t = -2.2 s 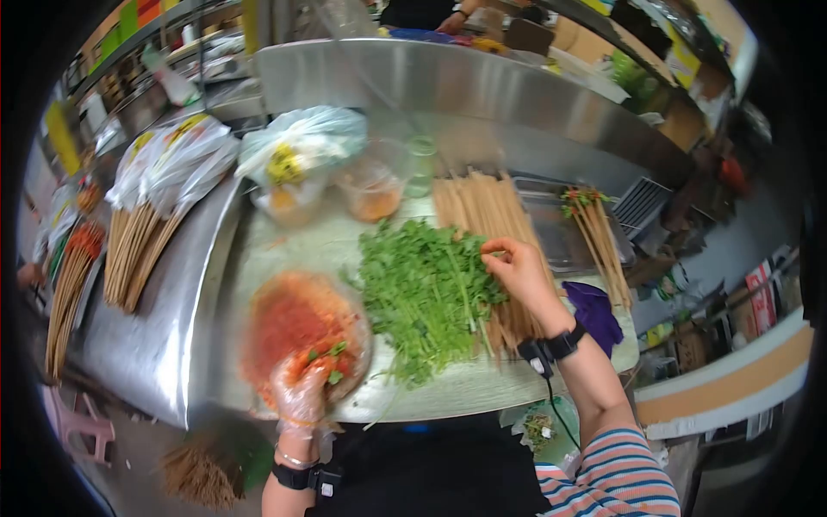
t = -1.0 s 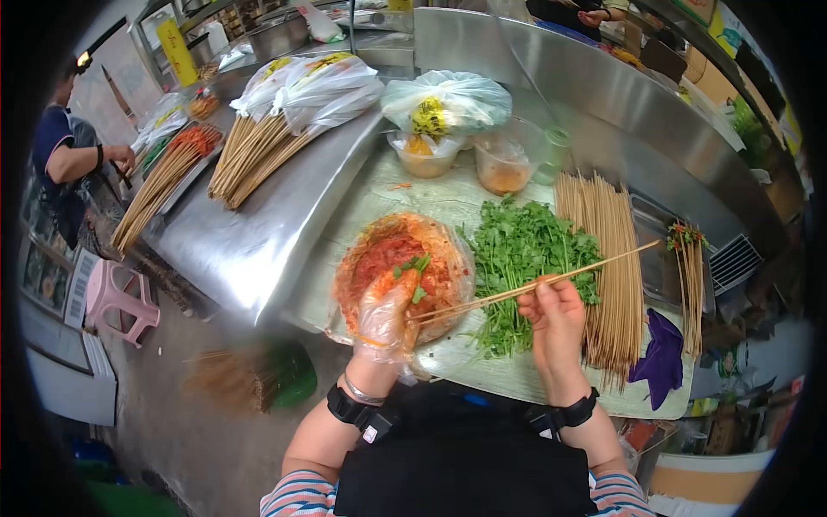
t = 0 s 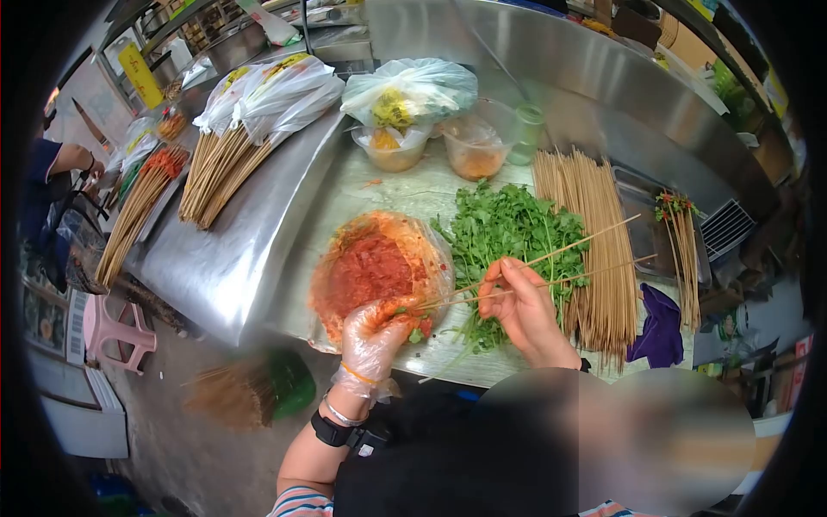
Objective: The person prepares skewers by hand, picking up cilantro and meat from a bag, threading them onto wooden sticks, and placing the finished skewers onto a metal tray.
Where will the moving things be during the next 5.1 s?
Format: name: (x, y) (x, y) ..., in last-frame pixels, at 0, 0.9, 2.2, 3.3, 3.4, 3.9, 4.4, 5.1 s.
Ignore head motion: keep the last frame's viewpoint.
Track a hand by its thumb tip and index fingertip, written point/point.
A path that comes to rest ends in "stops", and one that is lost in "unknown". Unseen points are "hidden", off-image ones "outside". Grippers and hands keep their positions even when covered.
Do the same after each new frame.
meat and cilantro roll: (413, 321) (413, 308) (394, 283) (648, 176) (675, 204) hidden hidden hidden
pair of wooden skewers: (536, 273) (553, 256) (521, 398) (676, 242) (685, 263) hidden hidden hidden
left hand: (410, 321)/(417, 303) (390, 307)/(409, 293) (379, 280)/(382, 264) (360, 286)/(350, 249) (363, 278)/(353, 249) (361, 283)/(353, 259) (367, 284)/(370, 262) (368, 289)/(371, 266)
right hand: (510, 262)/(493, 273) (502, 253)/(484, 269) (425, 323)/(426, 315) (689, 268)/(685, 255) (693, 269)/(688, 261) (577, 249)/(576, 242) (570, 232)/(566, 240) (532, 247)/(540, 238)

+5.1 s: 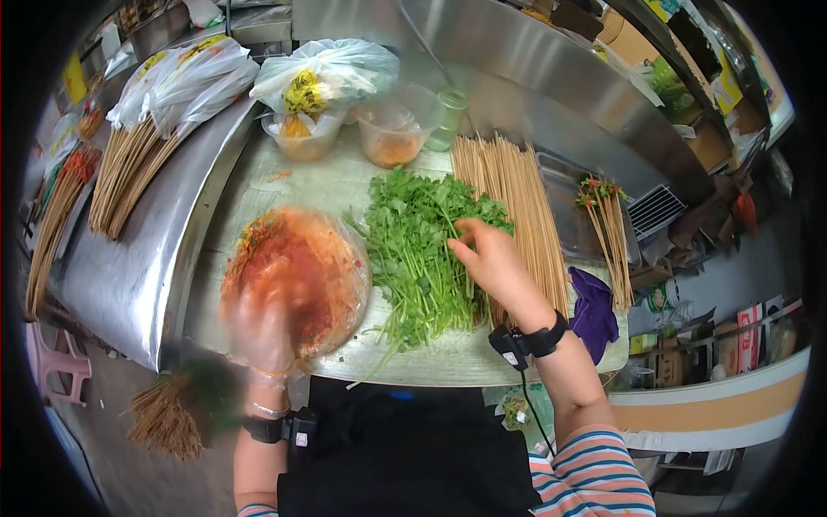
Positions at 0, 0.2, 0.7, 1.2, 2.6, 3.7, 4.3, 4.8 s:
thin cilantro stem: hidden hidden (463, 275) (570, 349) hidden hidden hidden hidden
cilantro sprig: hidden hidden hidden hidden hidden (446, 286) (404, 320) (381, 310)
left hand: (279, 296)/(281, 269) (281, 290)/(282, 266) (282, 292)/(284, 271) (276, 292)/(276, 266) (282, 291)/(287, 275) (292, 293)/(291, 270) (369, 331)/(372, 313) (336, 318)/(343, 307)
right hand: (454, 238)/(463, 228) (434, 288)/(430, 273) (506, 277)/(500, 271) (579, 338)/(575, 332) (487, 235)/(485, 234) (457, 294)/(448, 284) (404, 325)/(404, 313) (384, 336)/(376, 293)

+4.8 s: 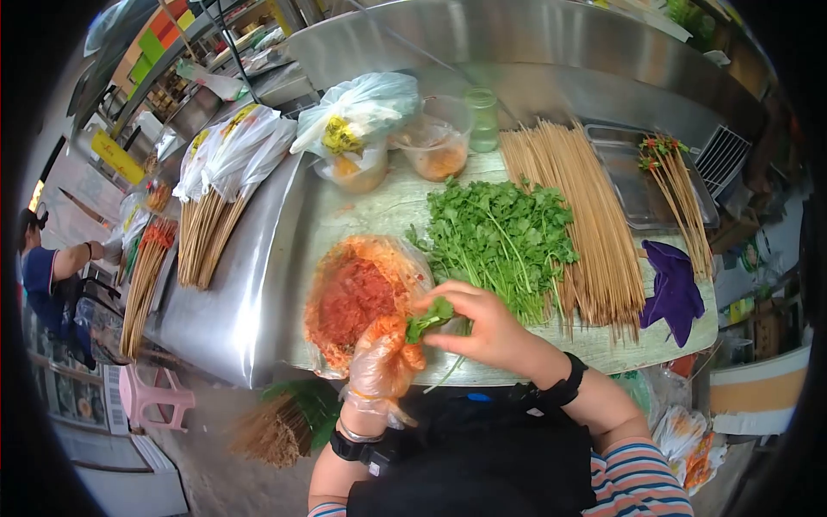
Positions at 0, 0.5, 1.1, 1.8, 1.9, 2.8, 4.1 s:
cilantro sprig: (430, 318) (457, 353) (471, 354) (403, 332) (407, 325) (403, 304) (404, 306)
marinated meat slice: hidden hidden hidden (362, 332) (375, 336) (380, 319) (381, 327)
left hand: (392, 329)/(399, 318) (397, 374)/(394, 357) (354, 288)/(353, 283) (363, 328)/(377, 315) (379, 335)/(386, 319) (384, 326)/(388, 308) (383, 336)/(382, 313)
right hand: (433, 341)/(419, 304) (456, 358)/(455, 351) (469, 361)/(468, 354) (411, 337)/(410, 327) (405, 334)/(408, 322) (595, 223)/(604, 227) (483, 319)/(462, 334)

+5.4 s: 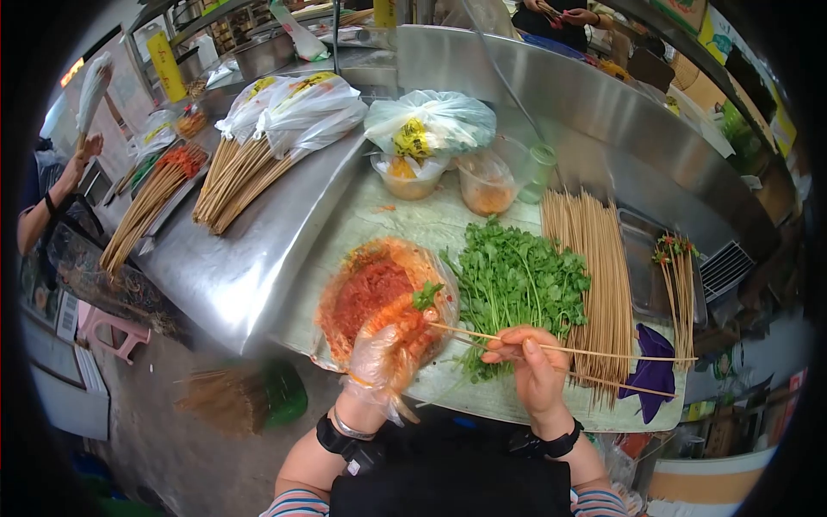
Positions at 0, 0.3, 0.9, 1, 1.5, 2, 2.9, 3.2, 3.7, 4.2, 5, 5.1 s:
pair of wooden skewers: (558, 357) (548, 353) (543, 425) (517, 436) (546, 347) (682, 302) hidden hidden hidden hidden hidden hidden
cilantro sprig: (425, 296) (431, 298) (425, 297) (424, 298) (429, 277) (671, 250) hidden hidden hidden hidden hidden hidden
long cilantro sprig: hidden hidden hidden hidden hidden hidden (588, 263) (550, 309) (489, 367) (476, 340) (474, 378) (473, 383)
marinated meat slice: (415, 319) (414, 318) (411, 318) (413, 319) (419, 292) (668, 257) hidden hidden hidden hidden hidden hidden
left hand: (398, 320)/(410, 298) (402, 326)/(413, 300) (401, 318)/(405, 304) (402, 317)/(408, 304) (377, 293)/(377, 271) (377, 302)/(371, 281) (380, 304)/(382, 287) (376, 306)/(375, 287) (479, 374)/(479, 363) (428, 339)/(431, 333) (367, 312)/(368, 303) (360, 294)/(363, 283)
right hand: (531, 340)/(507, 336) (519, 343)/(495, 338) (464, 370)/(456, 358) (454, 370)/(446, 357) (528, 354)/(516, 345) (686, 295)/(681, 290) (589, 267)/(580, 256) (559, 301)/(547, 297) (487, 354)/(480, 339) (499, 344)/(499, 322) (480, 381)/(482, 374) (478, 387)/(479, 382)

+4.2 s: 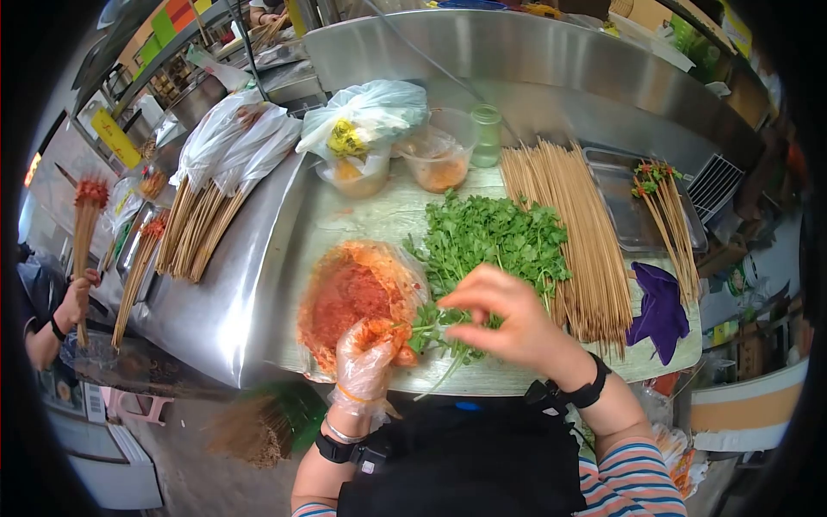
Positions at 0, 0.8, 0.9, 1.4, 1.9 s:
long cilantro sprig: (437, 326) (457, 362) stops
left hand: (391, 335)/(396, 328) (334, 321)/(333, 312) (326, 304)/(326, 293) (335, 295)/(331, 288) (309, 331)/(308, 327)
right hand: (458, 326)/(451, 304) (464, 364)/(464, 356) (466, 369)/(466, 364) (469, 366)/(468, 360) (471, 364)/(470, 358)

